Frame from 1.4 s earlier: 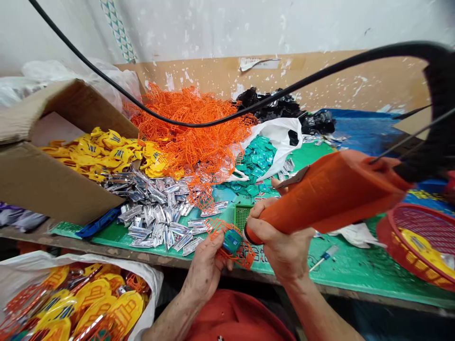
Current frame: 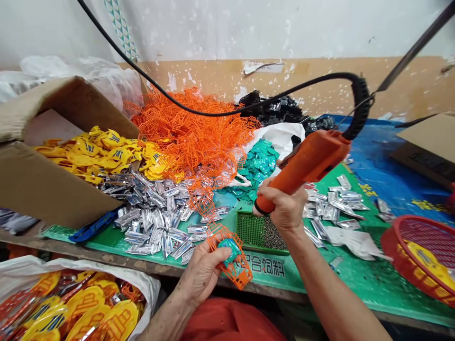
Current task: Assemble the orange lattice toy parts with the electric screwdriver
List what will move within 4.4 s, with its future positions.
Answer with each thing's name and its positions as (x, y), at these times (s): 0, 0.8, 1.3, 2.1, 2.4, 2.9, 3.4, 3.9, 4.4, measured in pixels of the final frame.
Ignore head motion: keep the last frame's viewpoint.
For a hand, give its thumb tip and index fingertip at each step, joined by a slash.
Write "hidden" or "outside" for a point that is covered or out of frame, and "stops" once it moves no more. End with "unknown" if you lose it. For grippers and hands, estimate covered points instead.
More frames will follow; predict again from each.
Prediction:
orange electric screwdriver: (300, 172) (286, 174) (284, 173) (321, 202) (319, 201) (315, 199) (316, 203) (303, 173) (292, 176)
left hand: (235, 250)/(234, 239) (230, 245)/(231, 236) (230, 244)/(231, 236) (230, 244)/(230, 233) (229, 244)/(229, 233) (230, 245)/(232, 233) (230, 244)/(230, 235) (225, 243)/(225, 238) (225, 243)/(225, 235)
right hand: (261, 187)/(266, 186) (250, 187)/(254, 187) (250, 187)/(255, 186) (262, 224)/(277, 192) (258, 222)/(273, 186) (258, 222)/(273, 187) (255, 226)/(269, 193) (259, 187)/(268, 188) (254, 188)/(260, 188)

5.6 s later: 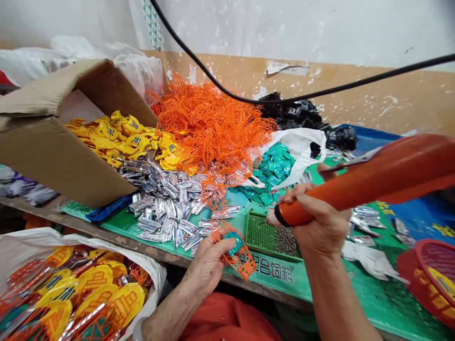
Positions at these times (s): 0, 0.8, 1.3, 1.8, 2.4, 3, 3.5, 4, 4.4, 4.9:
orange electric screwdriver: (363, 184) (352, 202) (355, 205) (362, 210) (362, 214) (384, 216) (332, 207) (328, 208) (325, 207) (371, 218)
right hand: (297, 195)/(307, 194) (284, 220)/(301, 185) (276, 223)/(298, 186) (279, 224)/(302, 186) (275, 227)/(297, 189) (285, 226)/(307, 190) (276, 217)/(281, 217) (273, 217)/(277, 217) (272, 219)/(277, 216) (292, 230)/(315, 194)

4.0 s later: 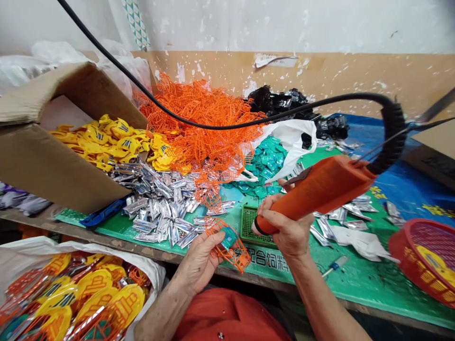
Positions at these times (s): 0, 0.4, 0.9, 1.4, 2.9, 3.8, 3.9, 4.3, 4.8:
orange electric screwdriver: (313, 194) (309, 194) (346, 199) (324, 208) (331, 155) (351, 170) (354, 172) (364, 180) (364, 180)
orange lattice frame with teal cap: (228, 243) (229, 244) (230, 242) (229, 242) (184, 244) (179, 249) (184, 249) (202, 251) (214, 246)
silver plastic toy piece: hidden hidden hidden hidden (204, 229) (213, 230) (212, 233) (209, 244) (223, 245)
left hand: (228, 232)/(230, 226) (228, 233)/(229, 228) (226, 229)/(231, 229) (227, 229)/(230, 229) (182, 241)/(183, 227) (175, 234)/(176, 230) (181, 232)/(184, 229) (203, 233)/(210, 229) (215, 236)/(223, 228)
right hand: (263, 209)/(267, 209) (262, 210)/(267, 207) (277, 218)/(296, 181) (257, 226)/(273, 194) (270, 195)/(310, 171) (222, 235)/(222, 245) (218, 240)/(222, 247) (213, 250)/(218, 234) (220, 243)/(217, 236)

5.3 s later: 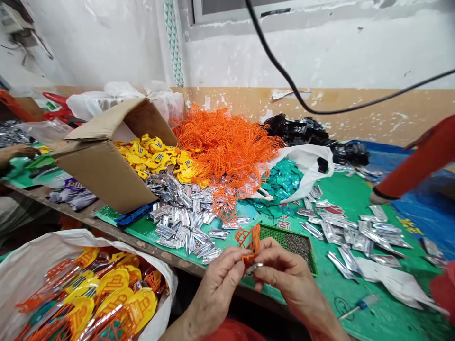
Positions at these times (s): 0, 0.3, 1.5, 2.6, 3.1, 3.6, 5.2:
orange lattice frame with teal cap: (250, 248) (262, 254) (267, 268) (255, 268) (265, 264) (270, 267) (272, 270)
silver plastic toy piece: (252, 269) (256, 276) (274, 303) (265, 287) (271, 288) (269, 293) (274, 293)
left hand: (244, 263)/(258, 257) (259, 291)/(279, 275) (267, 307)/(288, 295) (257, 296)/(264, 287) (249, 279)/(258, 283) (249, 283)/(263, 291) (254, 283)/(268, 279)
right hand: (256, 274)/(256, 271) (268, 293)/(272, 284) (276, 307)/(282, 303) (265, 287)/(262, 287) (276, 293)/(278, 286) (277, 299)/(280, 290) (274, 296)/(273, 292)

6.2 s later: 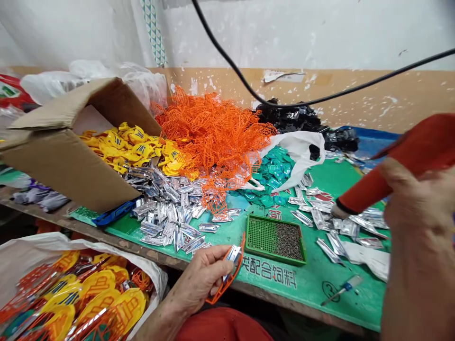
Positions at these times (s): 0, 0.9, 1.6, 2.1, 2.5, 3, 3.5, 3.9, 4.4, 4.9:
orange electric screwdriver: (395, 170) (325, 192) (317, 194) (317, 196) (319, 196) (317, 197) (323, 189) (309, 190) (309, 192) (317, 190)
orange lattice frame with teal cap: (230, 270) (229, 259) (230, 259) (230, 259) (231, 261) stops
silver plastic toy piece: (231, 260) (231, 248) (232, 248) (232, 248) (233, 250) (234, 250) (235, 249) stops
left hand: (237, 262)/(242, 265) (235, 249)/(242, 248) (238, 250)/(244, 249) (238, 250)/(244, 250) (239, 251)/(244, 250) (240, 252)/(245, 251) (242, 252)/(247, 250) (242, 254)/(249, 250) (242, 253)/(248, 253) (246, 257)/(254, 253)
right hand: (381, 156)/(390, 143) (276, 207)/(282, 205) (271, 209)/(278, 204) (270, 210)/(277, 207) (270, 212)/(278, 205) (270, 211)/(278, 201) (287, 202)/(299, 182) (272, 208)/(285, 178) (265, 212)/(279, 180) (261, 214)/(274, 187)

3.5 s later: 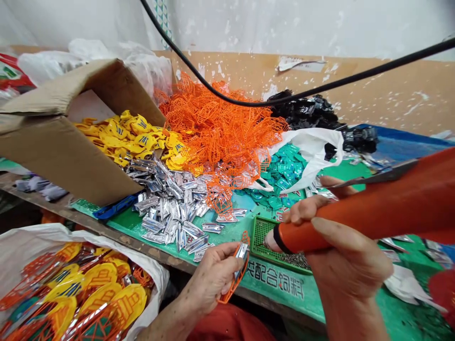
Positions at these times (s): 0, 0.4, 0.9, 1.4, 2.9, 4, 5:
orange electric screwdriver: (370, 211) (356, 212) (354, 214) (361, 211) (342, 210) (379, 214) (355, 218)
orange lattice frame with teal cap: (238, 267) (238, 267) (238, 268) (239, 272) (236, 256) (242, 261) (242, 263)
silver plastic toy piece: (240, 255) (241, 256) (241, 255) (244, 258) (231, 247) (240, 252) (242, 253)
left hand: (248, 259)/(253, 256) (248, 262)/(256, 257) (248, 260)/(254, 259) (253, 266)/(261, 262) (241, 245)/(235, 247) (245, 241)/(242, 250) (246, 239)/(240, 250)
right hand: (309, 216)/(326, 193) (292, 223)/(311, 188) (283, 226)/(302, 190) (278, 227)/(295, 197) (280, 219)/(296, 195) (316, 220)/(331, 188) (274, 236)/(291, 192)

